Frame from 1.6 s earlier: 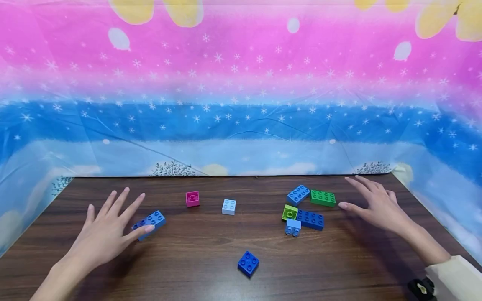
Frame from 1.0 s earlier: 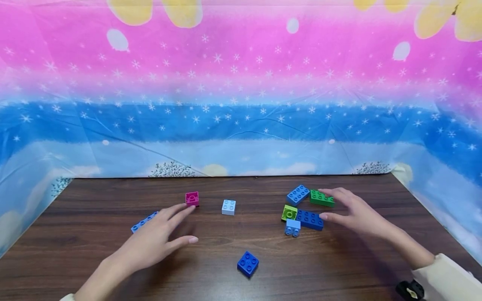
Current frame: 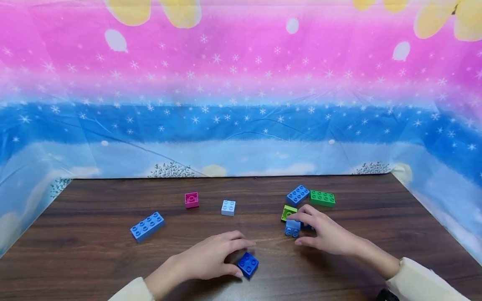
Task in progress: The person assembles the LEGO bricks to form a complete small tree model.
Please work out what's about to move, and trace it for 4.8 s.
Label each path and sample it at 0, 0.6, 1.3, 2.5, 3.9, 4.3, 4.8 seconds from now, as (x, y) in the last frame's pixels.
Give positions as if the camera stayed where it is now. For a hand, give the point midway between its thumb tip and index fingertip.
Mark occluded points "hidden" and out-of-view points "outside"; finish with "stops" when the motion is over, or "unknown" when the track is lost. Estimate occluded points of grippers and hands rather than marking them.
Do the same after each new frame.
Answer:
dark blue square brick: (248, 264) (248, 264) (244, 245) (244, 242) (252, 240) (251, 241) (253, 246)
light blue square brick: (292, 228) (292, 228) (290, 226) (285, 230) (275, 227) (262, 231) (253, 235)
left hand: (246, 255) (244, 256) (238, 241) (235, 239) (242, 234) stops
right hand: (284, 227) (284, 227) (283, 221) (278, 225) (269, 222) (256, 226) (247, 232)

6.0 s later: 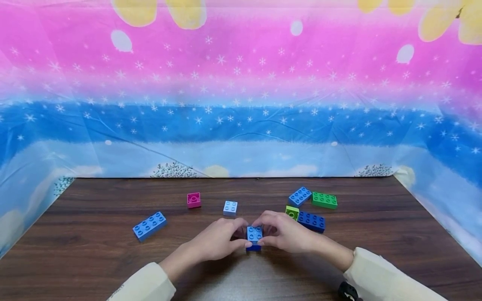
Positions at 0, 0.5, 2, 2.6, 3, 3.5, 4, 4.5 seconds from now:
right hand: (250, 231) (250, 232) (251, 234) (251, 233) (251, 233) (271, 214) (284, 207) (286, 207)

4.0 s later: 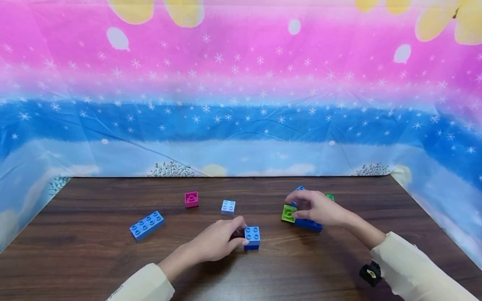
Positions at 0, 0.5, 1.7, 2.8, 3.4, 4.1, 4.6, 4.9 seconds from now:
lime green square brick: (289, 213) (289, 213) (283, 219) (282, 220) (283, 218) (269, 220) (257, 227) (255, 228)
right hand: (282, 206) (284, 206) (279, 213) (276, 216) (276, 212) (262, 217) (249, 223) (248, 224)

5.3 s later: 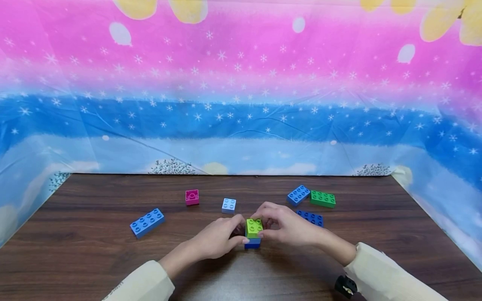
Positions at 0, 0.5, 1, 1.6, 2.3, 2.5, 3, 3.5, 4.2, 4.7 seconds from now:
right hand: (249, 224) (249, 226) (250, 225) (253, 226) (252, 226) (252, 226) (252, 226) (253, 225) (274, 211) (292, 211)

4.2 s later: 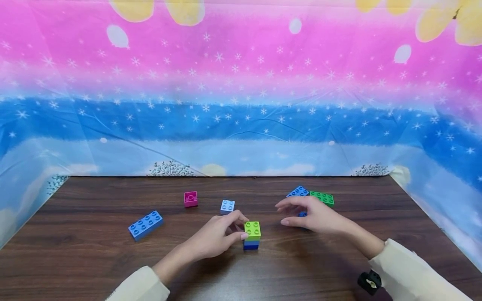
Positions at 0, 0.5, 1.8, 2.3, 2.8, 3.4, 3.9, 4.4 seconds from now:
dark blue long brick: (303, 215) (303, 215) (298, 220) (282, 219) (269, 223) (266, 227) stops
right hand: (273, 212) (291, 212) (284, 214) (269, 213) (256, 219) (253, 221) stops

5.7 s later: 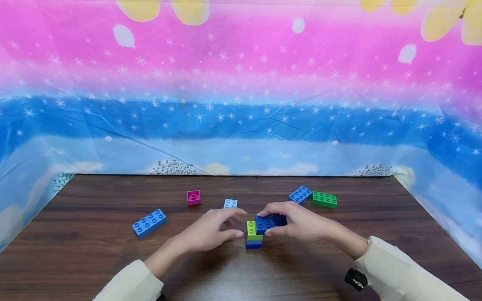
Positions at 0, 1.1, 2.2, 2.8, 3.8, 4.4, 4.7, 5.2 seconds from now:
light blue long brick: (149, 222) (149, 222) (151, 221) (150, 222) (166, 219) (190, 221) (207, 221) (226, 221)
left hand: (241, 220) (173, 208) (157, 217) (156, 218) (172, 216) (195, 217) (210, 217) (229, 217)

